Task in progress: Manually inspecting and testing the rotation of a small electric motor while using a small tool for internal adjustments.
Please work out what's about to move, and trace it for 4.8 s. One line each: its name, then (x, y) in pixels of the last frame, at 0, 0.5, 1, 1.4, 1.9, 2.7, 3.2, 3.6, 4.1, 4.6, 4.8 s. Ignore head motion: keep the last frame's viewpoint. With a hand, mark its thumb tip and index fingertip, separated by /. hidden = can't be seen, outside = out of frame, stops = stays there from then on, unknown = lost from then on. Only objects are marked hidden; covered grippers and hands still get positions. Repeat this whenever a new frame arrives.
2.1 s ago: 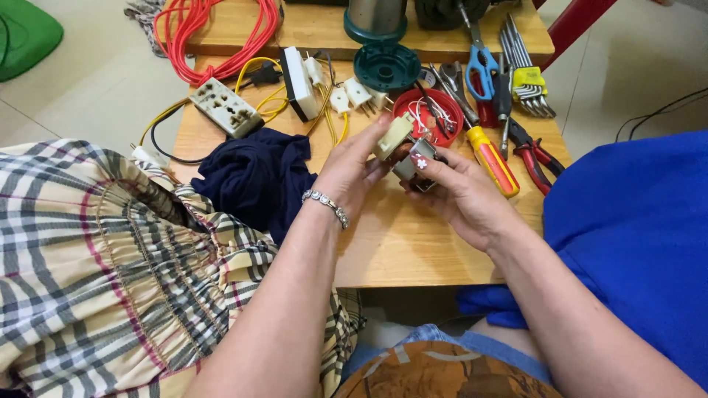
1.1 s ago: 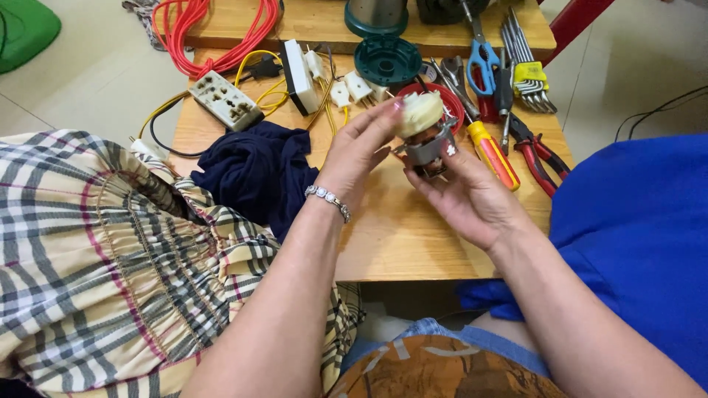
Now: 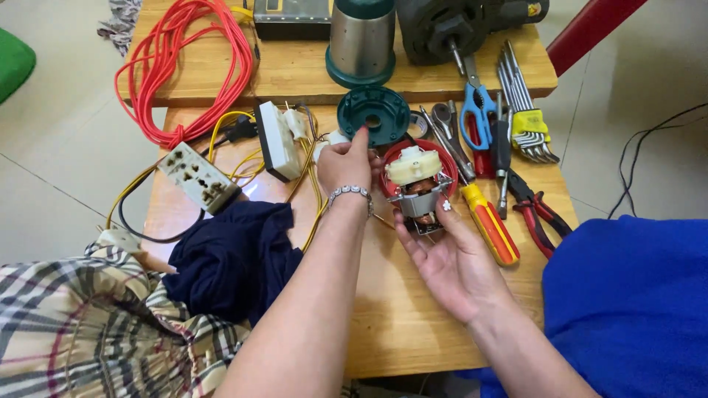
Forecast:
small electric motor with cream plastic end: (417, 190) (422, 192) (477, 159) (454, 192) (454, 179) (438, 185) stops
round dark green plastic cover: (373, 116) (353, 122) (415, 188) (403, 205) (398, 206) (400, 192) (403, 188) (406, 190) (415, 187) stops
left hand: (375, 133)/(364, 149) (350, 147)/(353, 150) (396, 199)/(393, 195) (375, 197)/(374, 192) (380, 174)/(370, 176) (390, 167)/(385, 168) (393, 171)/(385, 162) (400, 176)/(389, 164) (414, 177)/(402, 164) (413, 176)/(402, 163) (406, 173)/(397, 164)
right hand: (444, 202)/(432, 198) (445, 206)/(432, 202) (506, 163)/(504, 155) (465, 186)/(477, 174) (472, 174)/(481, 166) (443, 190)/(468, 165) (447, 184)/(469, 171) stops

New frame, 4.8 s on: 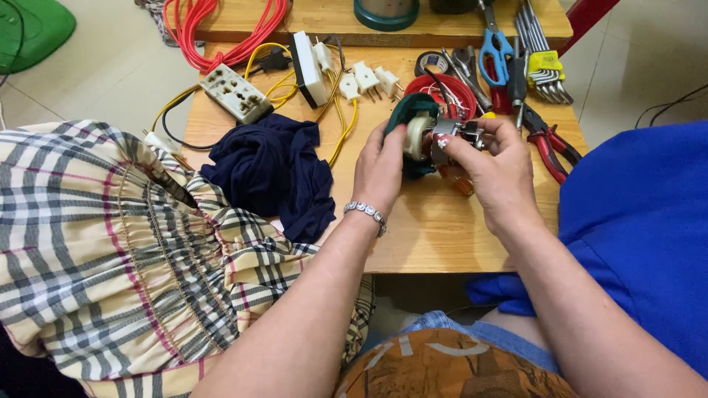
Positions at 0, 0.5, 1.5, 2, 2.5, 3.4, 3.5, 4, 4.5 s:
small electric motor with cream plastic end: (441, 139) (456, 132) (445, 131) (443, 140) (424, 153) (420, 152) (418, 156) stops
round dark green plastic cover: (410, 134) (369, 128) (346, 126) (369, 135) (359, 105) (367, 106) stops
left hand: (406, 123)/(398, 119) (357, 110)/(344, 114) (441, 157)/(412, 95) (392, 178)/(360, 96) (345, 141)/(349, 88) (420, 182)/(406, 109) (417, 184)/(407, 117) (426, 191)/(410, 129) (431, 190)/(410, 124)
right hand: (446, 135)/(471, 123) (487, 119)/(478, 139) (450, 154)/(457, 115) (443, 156)/(462, 122) (427, 174)/(447, 134) (419, 174)/(438, 135) (413, 180)/(428, 136) (462, 141)/(460, 132) (464, 134)/(457, 127)

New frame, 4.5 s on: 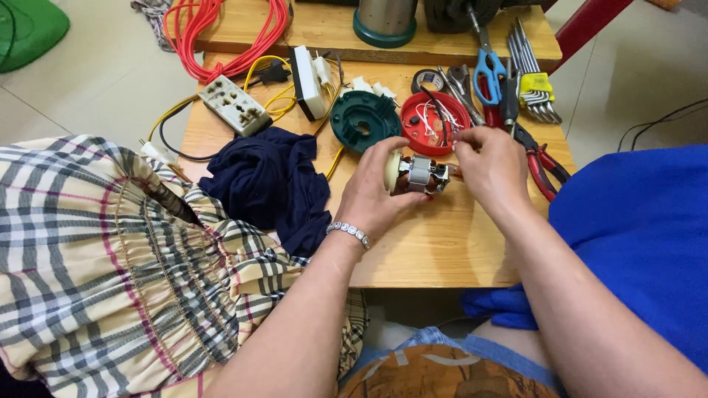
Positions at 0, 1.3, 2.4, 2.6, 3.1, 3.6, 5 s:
small electric motor with cream plastic end: (416, 174) (414, 172) (416, 168) (415, 167) (416, 164) (417, 164) (409, 159)
left hand: (426, 203)/(407, 139) (436, 200)/(404, 134) (431, 199)/(405, 129) (432, 199)/(405, 125) (428, 191)/(406, 121) (422, 192)/(402, 124) (441, 188)/(397, 122)
right hand: (459, 149)/(452, 141) (465, 140)/(465, 134) (449, 135)/(440, 123) (443, 138)/(433, 126) (440, 144)/(433, 128) (435, 147)/(427, 129) (430, 141)/(425, 120)

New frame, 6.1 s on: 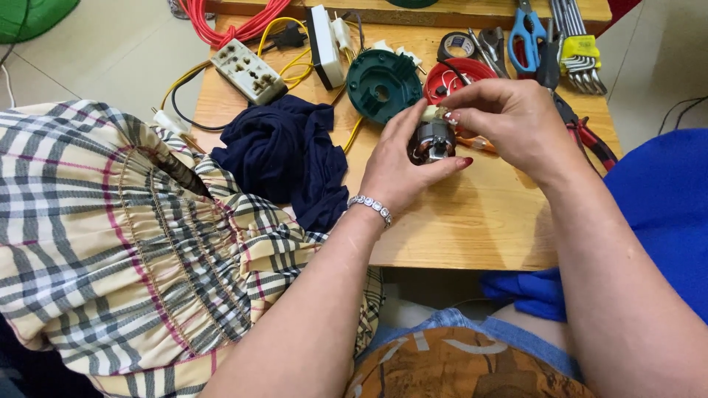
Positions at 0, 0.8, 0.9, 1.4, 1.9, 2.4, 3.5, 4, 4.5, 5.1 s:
left hand: (469, 167)/(426, 98) (465, 167)/(425, 101) (468, 168)/(426, 100) (468, 170)/(425, 103) (466, 168)/(424, 105) (468, 170)/(425, 105) (471, 175)/(424, 97) (473, 183)/(428, 93) (474, 167)/(416, 96) (456, 167)/(413, 92)
right hand: (456, 120)/(445, 103) (451, 121)/(443, 103) (450, 123)/(442, 115) (451, 133)/(441, 112) (468, 124)/(443, 111) (463, 126)/(438, 115) (478, 127)/(473, 143) (461, 137)/(447, 152) (480, 120)/(471, 134) (447, 148)/(445, 120)

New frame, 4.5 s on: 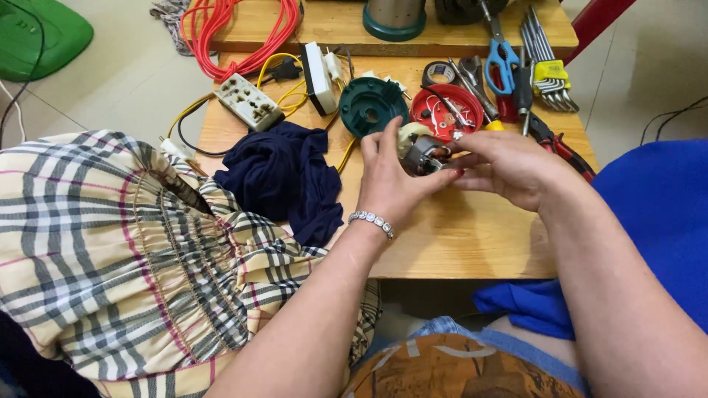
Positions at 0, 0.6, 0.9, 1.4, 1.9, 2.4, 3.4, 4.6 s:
left hand: (456, 177)/(400, 115) (441, 178)/(397, 112) (443, 179)/(394, 111) (449, 178)/(393, 111) stops
right hand: (459, 134)/(453, 147) (430, 161)/(427, 136) (430, 161)/(429, 142) (471, 123)/(465, 115) (459, 122)/(457, 119) (460, 124)/(460, 117) (467, 124)/(450, 119) (451, 127)/(452, 117)

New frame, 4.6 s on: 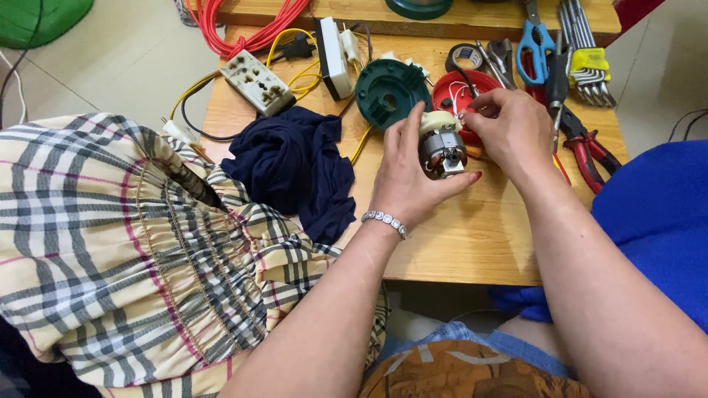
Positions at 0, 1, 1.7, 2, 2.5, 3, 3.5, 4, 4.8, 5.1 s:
small electric motor with cream plastic end: (441, 144) (442, 144) (442, 144) (442, 144) (443, 141) (442, 141) (442, 142) (449, 142) (429, 123) (440, 120)
left hand: (475, 181)/(420, 102) (475, 180)/(417, 105) (474, 178)/(418, 105) (475, 179)/(419, 104) (475, 178)/(418, 103) (475, 175)/(416, 100) (475, 175)/(416, 102) (487, 170)/(426, 98) (479, 107)/(413, 104) (476, 106)/(411, 100)
right hand: (473, 120)/(475, 110) (474, 121)/(462, 110) (465, 125)/(454, 107) (462, 123)/(454, 107) (466, 120)/(452, 95) (468, 125)/(453, 111) (483, 125)/(457, 112) (476, 198)/(467, 119) (438, 157)/(448, 109) (438, 144)/(459, 99)

